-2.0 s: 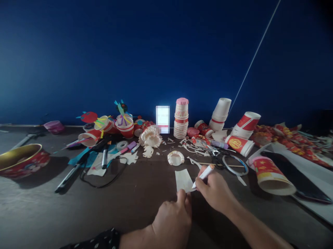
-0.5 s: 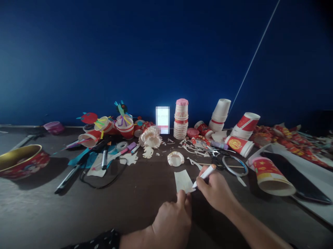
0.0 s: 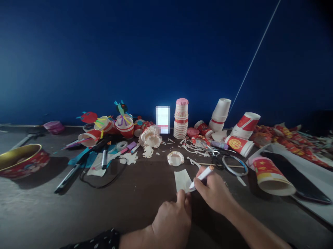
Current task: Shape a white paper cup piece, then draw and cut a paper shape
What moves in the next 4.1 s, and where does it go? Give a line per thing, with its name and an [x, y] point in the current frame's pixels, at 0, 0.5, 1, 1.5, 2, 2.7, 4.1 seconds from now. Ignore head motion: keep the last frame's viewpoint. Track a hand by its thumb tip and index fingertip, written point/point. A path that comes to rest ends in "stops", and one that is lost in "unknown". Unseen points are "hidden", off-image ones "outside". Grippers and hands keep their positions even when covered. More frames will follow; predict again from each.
white marker with orange end: [202, 177] [205, 175] [201, 176] [201, 178] [204, 174] [205, 171] [202, 170]
right hand: [197, 177]/[198, 183] [199, 175]/[200, 181] [195, 176]/[196, 181] [196, 178]/[197, 183] [196, 173]/[198, 179] [197, 170]/[197, 174] [196, 168]/[196, 172]

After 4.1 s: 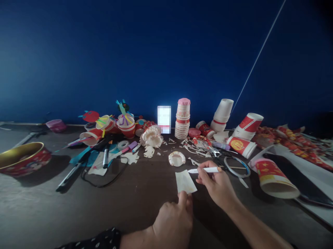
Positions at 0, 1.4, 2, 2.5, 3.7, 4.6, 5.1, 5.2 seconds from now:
white marker with orange end: [204, 170] [202, 173] [202, 174] [203, 175] [200, 174] [195, 176] stops
right hand: [198, 168]/[198, 172] [196, 172]/[197, 176] [197, 173]/[197, 176] [197, 174]/[199, 179] [194, 172]/[195, 175] [191, 175]/[191, 179] stops

